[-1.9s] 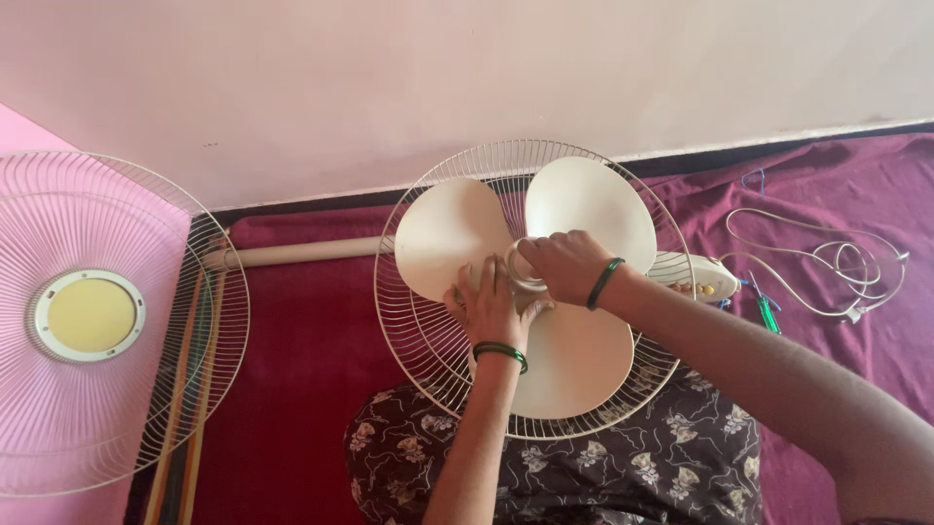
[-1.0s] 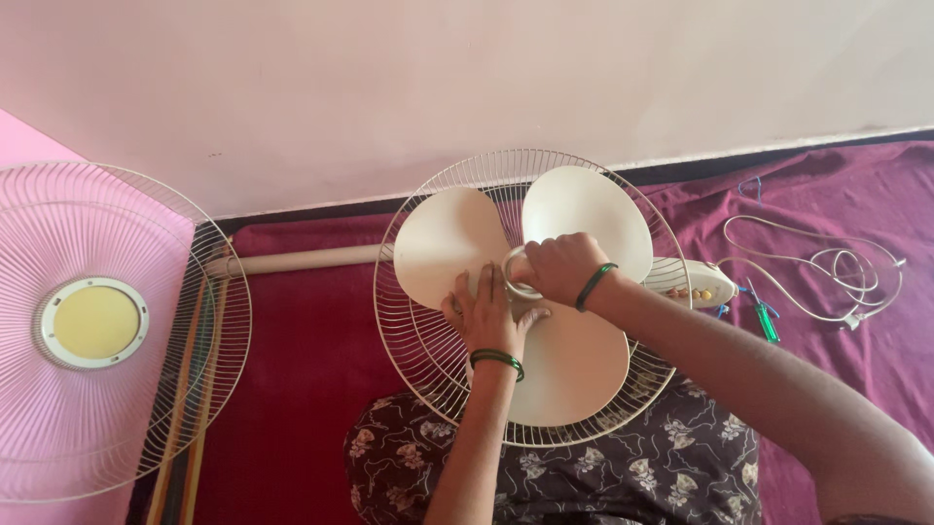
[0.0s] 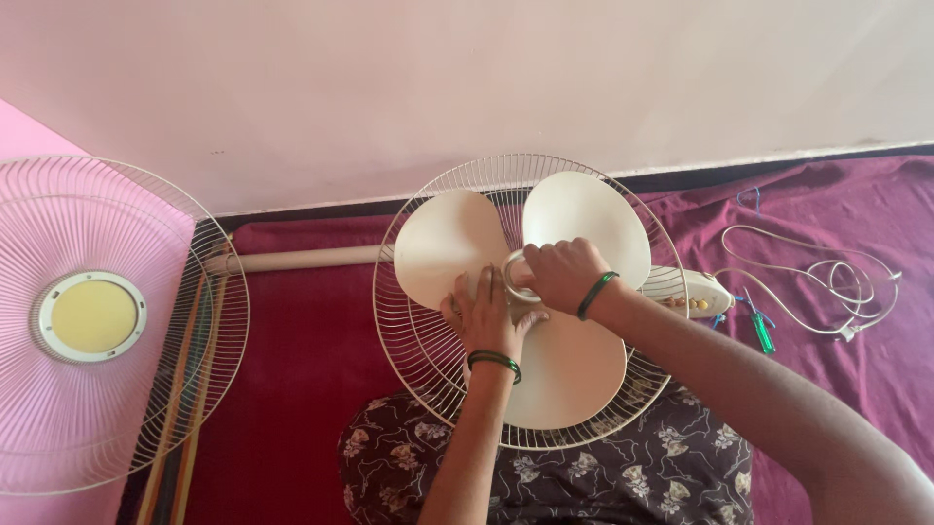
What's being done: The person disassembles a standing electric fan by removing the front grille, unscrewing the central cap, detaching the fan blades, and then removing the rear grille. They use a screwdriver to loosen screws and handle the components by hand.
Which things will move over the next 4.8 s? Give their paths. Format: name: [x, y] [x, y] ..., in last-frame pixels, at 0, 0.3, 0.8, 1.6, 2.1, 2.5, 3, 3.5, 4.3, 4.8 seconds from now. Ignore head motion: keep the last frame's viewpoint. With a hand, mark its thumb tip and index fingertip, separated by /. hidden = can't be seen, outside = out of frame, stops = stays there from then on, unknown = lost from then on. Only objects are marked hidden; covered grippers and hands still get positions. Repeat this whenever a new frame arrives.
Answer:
small round cream blade cap: [520, 273] [517, 272] [520, 272] [405, 298] [308, 355] [324, 365] [317, 374] stops
white three-blade fan propeller: [524, 277] [523, 277] [525, 276] [539, 255] [539, 255] [539, 255] [539, 255] [539, 255] [533, 266] [532, 265]
left hand: [542, 318]/[494, 270] [541, 317]/[493, 269] [541, 319]/[491, 271] [416, 298]/[393, 269] [318, 357]/[296, 339] [340, 364]/[312, 343] [384, 323]/[363, 297] [488, 295]/[466, 279] [520, 262]/[509, 281] [517, 263]/[507, 273]
right hand: [524, 282]/[539, 262] [520, 280]/[519, 257] [516, 273]/[530, 257] [419, 289]/[408, 288] [396, 307]/[386, 267] [397, 305]/[388, 270] [410, 331]/[401, 295] [568, 270]/[573, 247] [568, 297]/[561, 259] [576, 308]/[562, 294]

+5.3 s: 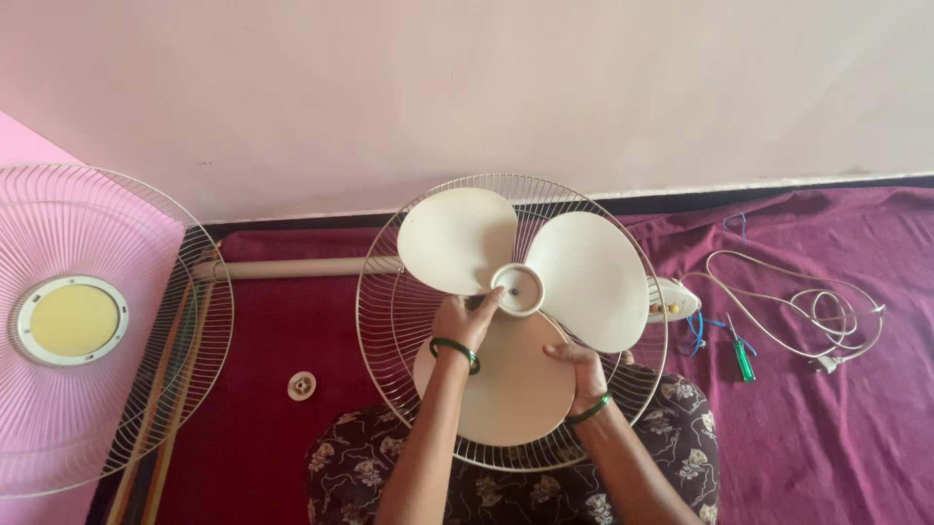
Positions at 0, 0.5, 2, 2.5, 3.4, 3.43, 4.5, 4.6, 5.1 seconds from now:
white three-blade fan propeller: [517, 290] [521, 283] [438, 293] [331, 260] [185, 295] [192, 295] [271, 319] [271, 323] [286, 326]
left hand: [506, 290]/[492, 296] [502, 304]/[493, 275] [405, 338]/[416, 306] [299, 364]/[334, 307] [195, 387]/[175, 377] [199, 386]/[179, 377] [223, 404]/[197, 423] [229, 387]/[202, 396] [410, 305]/[380, 281]
right hand: [553, 347]/[533, 323] [570, 312]/[541, 304] [512, 343]/[482, 297] [386, 327]/[372, 278] [246, 355]/[254, 328] [250, 358]/[259, 330] [264, 407]/[258, 374] [317, 379]/[304, 349] [604, 273]/[601, 251]

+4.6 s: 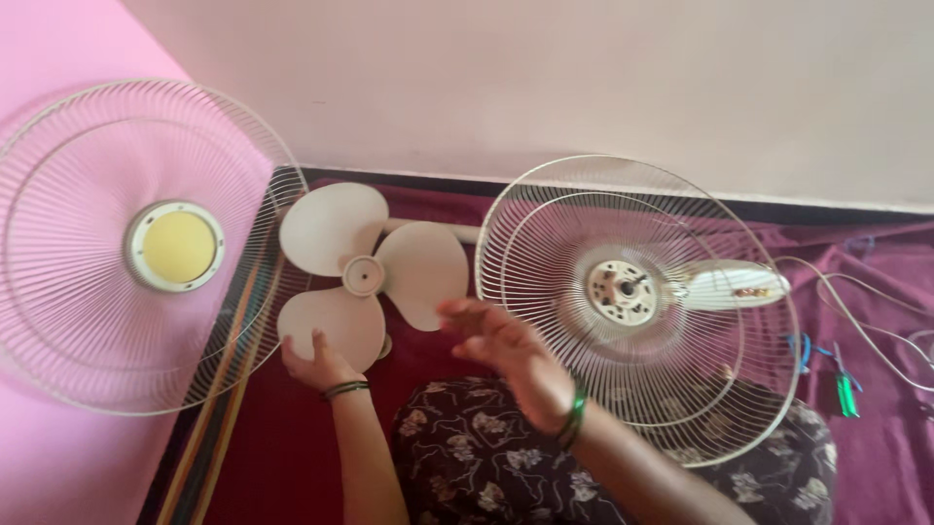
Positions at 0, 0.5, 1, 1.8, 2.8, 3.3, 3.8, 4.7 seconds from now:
white three-blade fan propeller: [363, 276] [414, 282] stops
cream plastic ring lock nut: [626, 289] [626, 289] [629, 295] [617, 310] [609, 310] [617, 319] [617, 316] [624, 317]
left hand: [318, 332]/[290, 336] [538, 280]/[514, 251] [614, 327]/[639, 267] [600, 333]/[606, 286] [596, 337]/[593, 289] [619, 341]/[591, 315] [636, 350]/[615, 289] [616, 329]/[590, 293]
right hand: [466, 342]/[447, 309] [740, 280]/[740, 255] [653, 307]/[647, 291] [644, 319]/[644, 296] [638, 314]/[646, 290] [635, 303]/[652, 288] [640, 330]/[642, 290] [623, 337]/[633, 284]

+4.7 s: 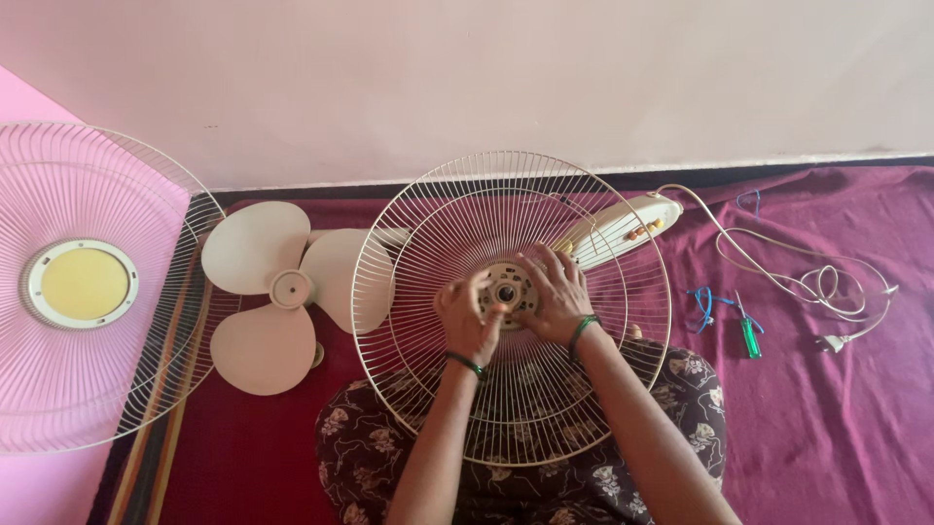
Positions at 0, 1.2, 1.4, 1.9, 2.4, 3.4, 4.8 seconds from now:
left hand: [496, 305]/[481, 275] [490, 305]/[479, 271] [450, 298]/[461, 301] [465, 288]/[469, 289] [462, 294]/[469, 297] [481, 298]/[476, 281] [507, 321]/[494, 272]
right hand: [522, 312]/[524, 260] [502, 321]/[523, 252] [546, 283]/[538, 248] [538, 272]/[536, 256] [543, 269]/[541, 249] [524, 291]/[539, 251] [519, 309]/[517, 276]

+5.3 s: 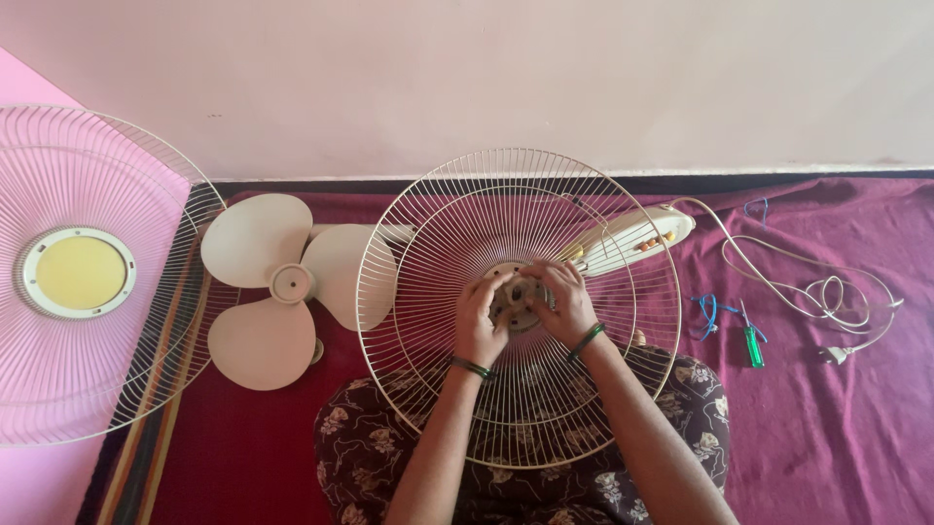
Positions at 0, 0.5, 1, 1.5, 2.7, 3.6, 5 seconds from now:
cream plastic ring lock nut: [517, 292] [505, 277] [474, 255] [435, 263] [328, 266] [341, 331] [341, 331]
left hand: [511, 308]/[509, 277] [498, 276]/[493, 259] [460, 255]/[453, 237] [424, 260]/[414, 244] [327, 278]/[309, 268] [274, 307]/[264, 299] [421, 296]/[373, 266]
right hand: [533, 295]/[524, 270] [537, 284]/[532, 247] [543, 319]/[537, 272] [547, 316]/[540, 273] [432, 308]/[425, 277] [439, 322]/[428, 290] [563, 281]/[559, 263]

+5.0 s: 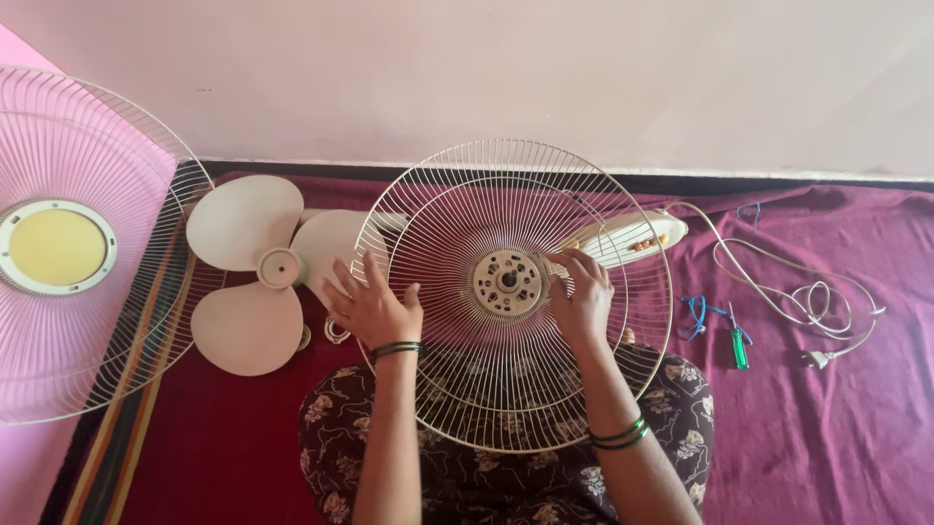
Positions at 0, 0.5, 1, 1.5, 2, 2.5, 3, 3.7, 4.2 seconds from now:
wire rear grille with perforated hub: [508, 283] [508, 282] [501, 276] [505, 236] [412, 211] [202, 244] [112, 249] [56, 233] [56, 243]
left hand: [415, 286]/[367, 253] [378, 290]/[344, 260] [364, 282]/[358, 264] [352, 273]/[344, 243] [243, 297]/[227, 262] [14, 402]/outside outside outside outside
right hand: [557, 278]/[554, 260] [517, 278]/[522, 263] [639, 271]/[666, 241] [680, 258]/[694, 211] [596, 215]/[603, 173] [386, 224]/[409, 179] [306, 233]/[322, 213] [172, 334]/[190, 318] [188, 340]/[205, 326]

